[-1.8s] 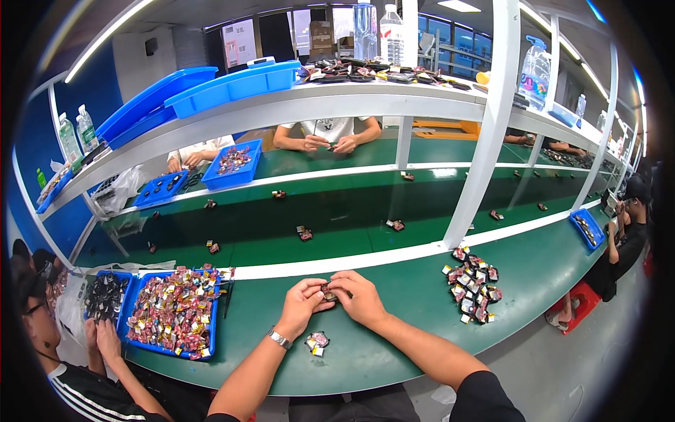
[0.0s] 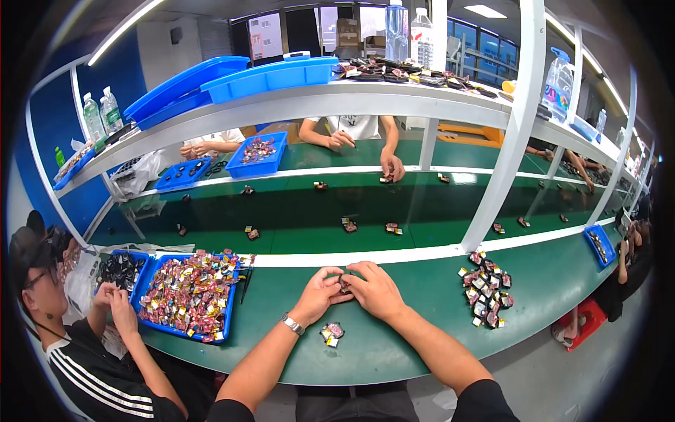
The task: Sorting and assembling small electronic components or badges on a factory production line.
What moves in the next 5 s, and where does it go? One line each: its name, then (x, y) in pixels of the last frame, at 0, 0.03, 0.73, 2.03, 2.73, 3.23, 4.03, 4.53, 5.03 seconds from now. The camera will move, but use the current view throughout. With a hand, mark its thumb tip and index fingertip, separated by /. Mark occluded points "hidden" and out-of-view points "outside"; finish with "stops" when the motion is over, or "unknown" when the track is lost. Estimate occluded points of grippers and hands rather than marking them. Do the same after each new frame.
small black electronic module with red circuit board: (344, 284) (344, 284) (348, 281) (359, 279) (365, 278) (362, 276) (363, 230) (375, 230) (375, 230)
small black electronic module with red circuit board: (349, 225) (349, 225) (349, 225) (349, 225) (349, 225) (349, 225) (349, 225) (378, 233) (357, 286)
left hand: (340, 283)/(345, 270) (340, 283)/(345, 270) (342, 286)/(347, 274) (338, 284)/(343, 276) (338, 284)/(342, 274) (338, 282)/(342, 274) (334, 277)/(333, 263) (333, 277)/(339, 270) (343, 283)/(347, 270)
right hand: (353, 288)/(349, 278) (353, 288)/(349, 279) (355, 291)/(351, 284) (346, 291)/(344, 284) (346, 291)/(342, 282) (348, 287)/(346, 281) (360, 229)/(364, 226) (381, 251)/(385, 234) (355, 290)/(352, 281)

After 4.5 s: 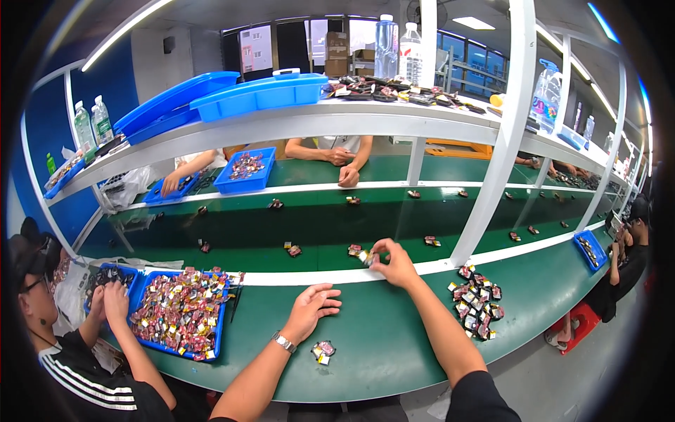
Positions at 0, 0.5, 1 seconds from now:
small black electronic module with red circuit board: (370, 258) (345, 307) (349, 307)
left hand: (325, 294)/(331, 287) (335, 300)/(339, 287) (337, 307)/(343, 294)
right hand: (372, 268)/(377, 250) (347, 307)/(344, 298) (346, 308)/(346, 305)

